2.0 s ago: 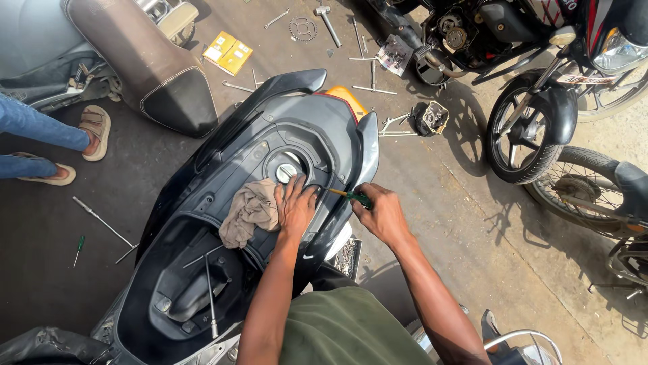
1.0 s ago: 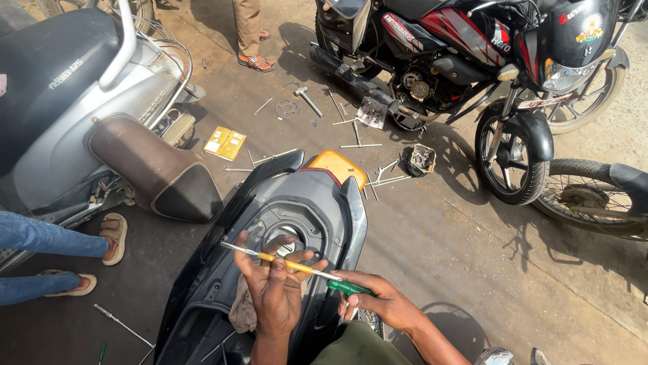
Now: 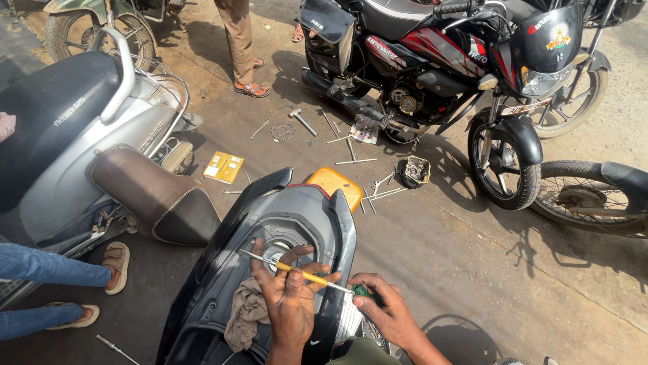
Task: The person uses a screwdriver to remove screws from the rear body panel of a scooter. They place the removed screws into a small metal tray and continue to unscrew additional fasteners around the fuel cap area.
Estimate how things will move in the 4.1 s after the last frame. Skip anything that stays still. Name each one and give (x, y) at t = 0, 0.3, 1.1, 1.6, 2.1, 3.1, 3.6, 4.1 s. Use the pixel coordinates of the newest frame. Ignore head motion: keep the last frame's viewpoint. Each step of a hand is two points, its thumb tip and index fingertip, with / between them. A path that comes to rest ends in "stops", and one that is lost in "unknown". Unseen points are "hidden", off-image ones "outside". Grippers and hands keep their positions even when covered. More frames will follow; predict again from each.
green-handled screwdriver with yellow shaft: (320, 281) (330, 265) (332, 271) (337, 276) (346, 299) (346, 297) (350, 311) (374, 304)
left hand: (297, 267)/(260, 239) (310, 248)/(272, 223) (326, 258)/(320, 252) (297, 240)/(303, 239) (310, 252)/(316, 253) (293, 255)/(302, 259) (300, 266)/(310, 267) (326, 314)/(330, 310)
right hand: (354, 299)/(352, 283) (361, 291)/(354, 273) (351, 291)/(339, 281) (347, 300)/(346, 281) (363, 303)/(340, 317) (357, 317)/(349, 299) (363, 337)/(354, 311) (407, 300)/(415, 272)

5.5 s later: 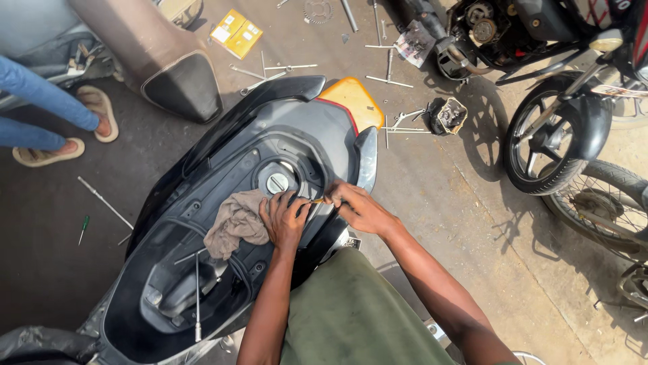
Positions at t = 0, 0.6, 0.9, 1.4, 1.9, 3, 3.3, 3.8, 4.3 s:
green-handled screwdriver with yellow shaft: (326, 200) (297, 204) (311, 201) (306, 199) (301, 201) (299, 199) (300, 194) (306, 193) (309, 190)
left hand: (308, 206)/(302, 204) (294, 198)/(287, 194) (304, 206)/(297, 202) (306, 204)/(301, 196) (307, 205)/(299, 194) (311, 197)/(300, 186) (313, 197)/(312, 189) (311, 201)/(312, 180) (310, 196)/(312, 184)
right hand: (343, 207)/(339, 201) (289, 210)/(283, 205) (314, 192)/(313, 206) (307, 193)/(305, 196) (297, 204)/(308, 195) (302, 203)/(309, 190) (304, 209)/(295, 192) (312, 207)/(303, 187) (312, 206)/(308, 183)

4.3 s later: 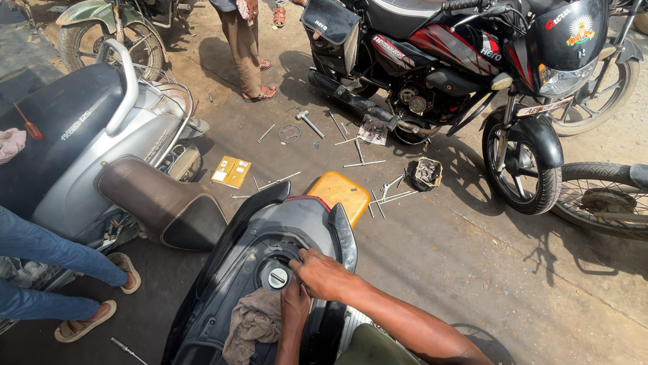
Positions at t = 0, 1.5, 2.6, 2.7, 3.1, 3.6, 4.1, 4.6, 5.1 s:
green-handled screwdriver with yellow shaft: (302, 272) (293, 283) (300, 273) (301, 278) (296, 282) (294, 282) (321, 271) (323, 276) (316, 278)
left hand: (306, 279)/(306, 267) (307, 280)/(300, 274) (303, 287)/(303, 272) (307, 286)/(303, 274) (309, 285)/(299, 268) (308, 283)/(298, 267) (309, 286)/(307, 279) (310, 290)/(305, 287) (310, 289)/(307, 285)
right hand: (304, 284)/(295, 265) (289, 290)/(287, 279) (299, 272)/(296, 267) (296, 269)/(288, 271) (292, 271)/(283, 278) (288, 283)/(286, 278) (323, 246)/(316, 262) (331, 259)/(325, 272) (320, 251)/(315, 271)

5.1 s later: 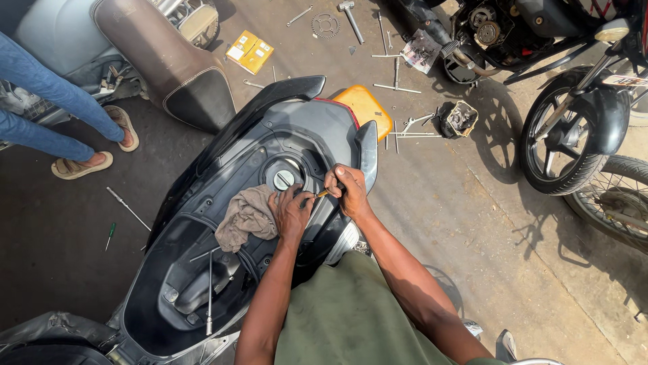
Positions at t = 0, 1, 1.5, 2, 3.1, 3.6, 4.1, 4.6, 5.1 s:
green-handled screwdriver with yellow shaft: (327, 192) (323, 188) (315, 174) (308, 172) (304, 175) (324, 180) (332, 183) (331, 186) (316, 188)
left hand: (313, 199)/(310, 195) (316, 193)/(311, 192) (314, 187)/(310, 185) (318, 185)/(312, 185) (315, 188)/(312, 184) (315, 190)/(311, 186) (317, 197)/(313, 195) stops
right hand: (340, 166)/(327, 184) (329, 166)/(323, 183) (311, 156)/(312, 154) (304, 153)/(303, 152) (305, 161)/(296, 168) (329, 159)/(321, 171) (352, 162)/(341, 174) (345, 165)/(332, 177) (323, 175)/(314, 180)

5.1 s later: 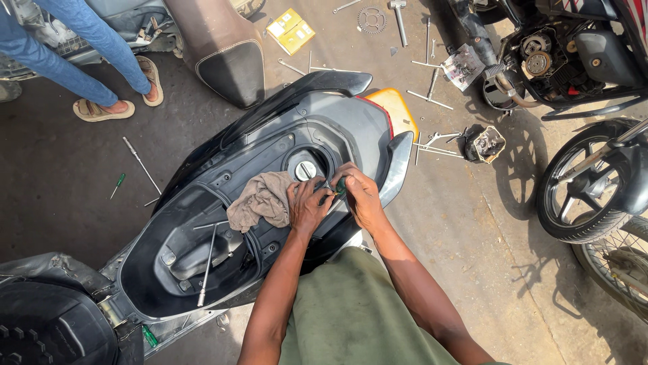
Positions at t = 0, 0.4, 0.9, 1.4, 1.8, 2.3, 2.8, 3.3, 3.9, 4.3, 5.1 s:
green-handled screwdriver with yellow shaft: (337, 190) (335, 185) (332, 191) (341, 190) (340, 188) (329, 182) (370, 197) (382, 209) (306, 122) (298, 108) (293, 110)
left hand: (332, 198)/(329, 194) (331, 198)/(329, 193) (332, 197)/(327, 188) (331, 199)/(328, 193) (331, 199)/(328, 193) (330, 200)/(325, 191) (331, 200)/(327, 198) (335, 196)/(333, 194) (312, 170)/(294, 146) (301, 171)/(284, 144) (300, 170)/(286, 144)
right hand: (347, 178)/(337, 180) (344, 175)/(334, 182) (335, 177)/(327, 180) (348, 178)/(335, 175) (346, 171)/(334, 173) (337, 182)/(330, 182) (407, 170)/(379, 200) (427, 197)/(402, 199) (318, 101)/(321, 101) (306, 73)/(306, 90) (291, 83)/(301, 101)

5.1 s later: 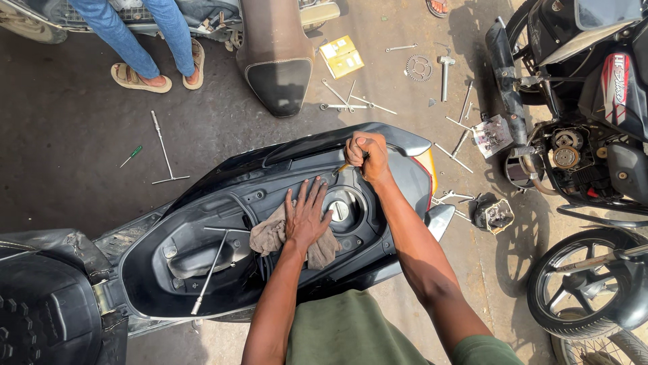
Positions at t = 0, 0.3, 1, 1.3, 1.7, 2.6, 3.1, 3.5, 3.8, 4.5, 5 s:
green-handled screwdriver with yellow shaft: (352, 162) (357, 163) (343, 165) (350, 165) (349, 164) (349, 171) (339, 165) (340, 166) (335, 166) (340, 170) (345, 165)
left hand: (332, 210)/(325, 181) (331, 210)/(324, 182) (330, 209)/(325, 182) (331, 210)/(325, 182) (330, 211)/(325, 183) (331, 212)/(324, 184) (346, 170)/(342, 149) (352, 162)/(343, 149) (344, 167)/(343, 156) (347, 177)/(343, 166) (348, 175)/(342, 166)
right hand: (359, 137)/(362, 155) (371, 137)/(372, 155) (351, 144)/(359, 159) (361, 146)/(366, 163) (359, 145)/(362, 163) (351, 157)/(361, 179) (339, 170)/(335, 154) (346, 165)/(346, 150) (332, 169)/(341, 149) (342, 160)/(347, 153) (347, 157)/(354, 150)

